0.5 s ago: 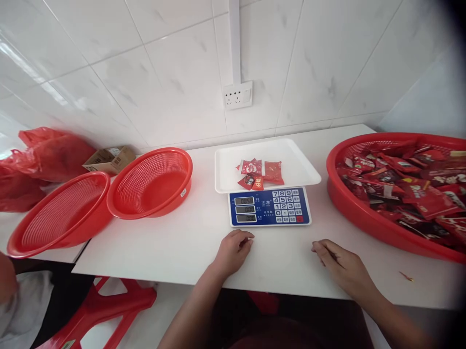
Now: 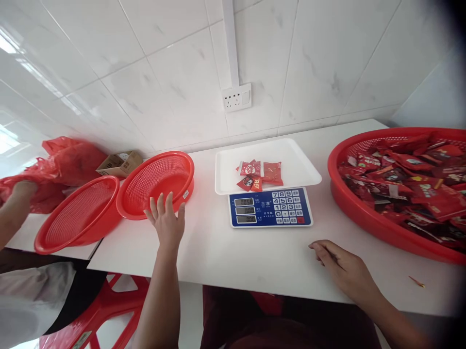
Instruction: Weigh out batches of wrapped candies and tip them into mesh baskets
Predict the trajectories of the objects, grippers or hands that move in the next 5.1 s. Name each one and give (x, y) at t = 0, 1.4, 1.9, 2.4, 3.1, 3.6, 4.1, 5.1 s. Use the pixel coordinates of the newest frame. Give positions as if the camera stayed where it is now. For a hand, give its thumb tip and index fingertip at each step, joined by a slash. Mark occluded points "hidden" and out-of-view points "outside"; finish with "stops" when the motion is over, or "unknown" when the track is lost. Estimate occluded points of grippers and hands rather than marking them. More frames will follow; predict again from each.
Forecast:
red and white candy packet: (250, 168) (236, 152) (174, 161) (184, 180) stops
square red and gold candy packet: (272, 174) (272, 174) (272, 174) (272, 174) (272, 174) (272, 174) (272, 174) (249, 156)
small dark red candy packet: (246, 182) (246, 182) (246, 182) (243, 181) (239, 178) (247, 178) (224, 184) (119, 207)
small red and orange candy: (256, 183) (256, 183) (256, 183) (249, 166) (242, 167) (248, 171) (219, 179) (173, 191)
small red candy packet: hidden (255, 167) (255, 167) (255, 167) (255, 167) (255, 167) (255, 167) (243, 160)
left hand: (183, 204)/(173, 194) (244, 149)/(243, 148) (184, 157)/(180, 153) (253, 173)/(243, 163) (238, 165)/(237, 159) (250, 171)/(244, 168) (185, 162)/(179, 165) (245, 166)/(245, 153)

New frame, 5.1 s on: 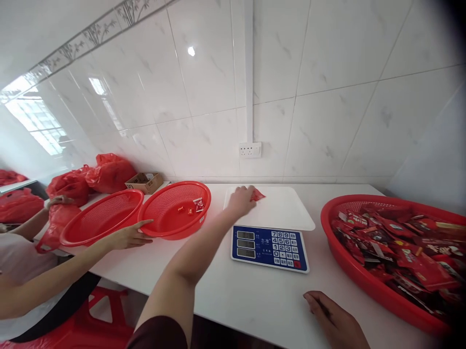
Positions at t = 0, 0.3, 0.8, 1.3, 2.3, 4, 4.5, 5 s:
square red and gold candy packet: (256, 195) (230, 195) (185, 194) hidden hidden hidden hidden hidden
left hand: (252, 202)/(254, 192) (207, 198)/(208, 188) (260, 262)/(269, 261) (257, 262)/(263, 261) (258, 263)/(265, 264) (219, 228)/(221, 227) (225, 228)/(226, 227) (230, 231)/(231, 230)
right hand: (307, 298)/(306, 303) (312, 296)/(306, 297) (411, 273)/(397, 237) (461, 256)/(443, 224) (422, 238)/(419, 223) unknown

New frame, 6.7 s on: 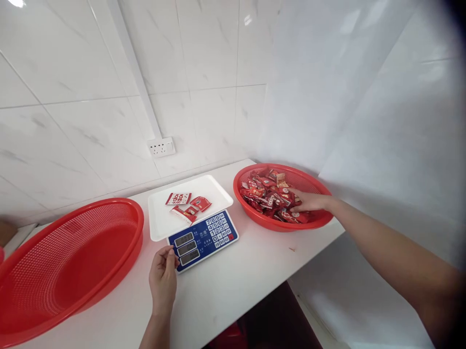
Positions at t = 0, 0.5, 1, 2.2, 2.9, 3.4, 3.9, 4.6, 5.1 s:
narrow red and cream candy bar: (183, 214) (183, 214) (183, 214) (183, 214) (186, 219) (151, 224) (100, 252) stops
red and orange snack packet: hidden (287, 186) (274, 185) (188, 208) (188, 208) (188, 208) (193, 209) (121, 252) (121, 252)
left hand: (174, 250)/(173, 248) (174, 249)/(174, 248) (172, 250)/(173, 249) (138, 259)/(149, 260) (173, 231)/(179, 211) (134, 227)/(145, 207) (203, 213)/(198, 202) (182, 209)/(186, 198) (180, 210)/(181, 208)

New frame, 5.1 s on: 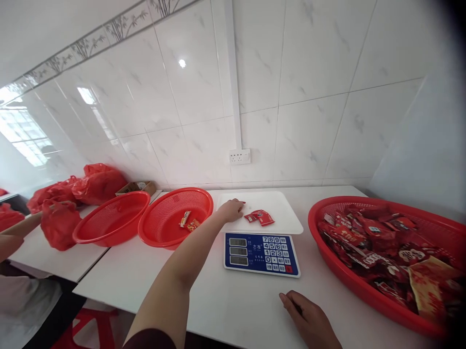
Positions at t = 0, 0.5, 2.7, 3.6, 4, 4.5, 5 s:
red candy packet: (263, 217) (263, 217) (192, 221) (193, 225) stops
white candy packet with red lettering: (241, 205) hidden (183, 233) stops
long yellow snack packet: (433, 287) (433, 287) hidden (439, 261) (431, 265) (288, 237) (259, 209)
left hand: (242, 213)/(243, 212) (217, 204)/(223, 199) (193, 222)/(196, 223) (235, 221)/(230, 207) (257, 220)/(254, 201) (284, 208)/(284, 215) (248, 196)/(246, 200)

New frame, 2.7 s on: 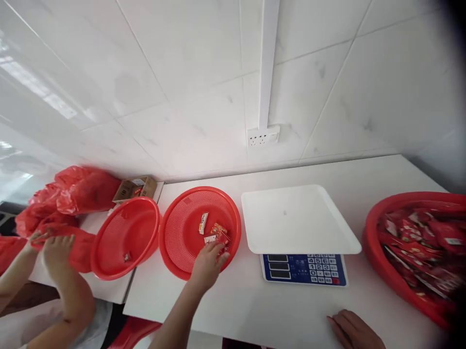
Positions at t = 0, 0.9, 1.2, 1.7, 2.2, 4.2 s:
long yellow snack packet: hidden outside outside (409, 334) (323, 244) (309, 225)
left hand: (227, 253)/(227, 245) (296, 275)/(280, 245) (332, 280)/(320, 245) (413, 309)/(391, 292) (312, 239)/(302, 235) (317, 293)/(312, 277)

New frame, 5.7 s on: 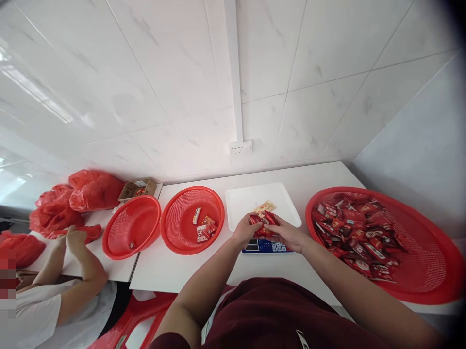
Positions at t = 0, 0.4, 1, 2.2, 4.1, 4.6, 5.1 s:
red mesh basket: (132, 227) (132, 227) (132, 227) (132, 227) (111, 246) (84, 240) (146, 196)
left hand: (265, 222)/(260, 216) (258, 218)/(254, 214) (248, 213)/(245, 211) (211, 239)/(215, 239) (114, 257)/(109, 258) (99, 251)/(81, 249) (125, 231)/(123, 230)
right hand: (263, 224)/(261, 215) (270, 213)/(272, 210) (272, 212)/(272, 210) (297, 287)/(293, 285) (295, 276)/(302, 282) unknown

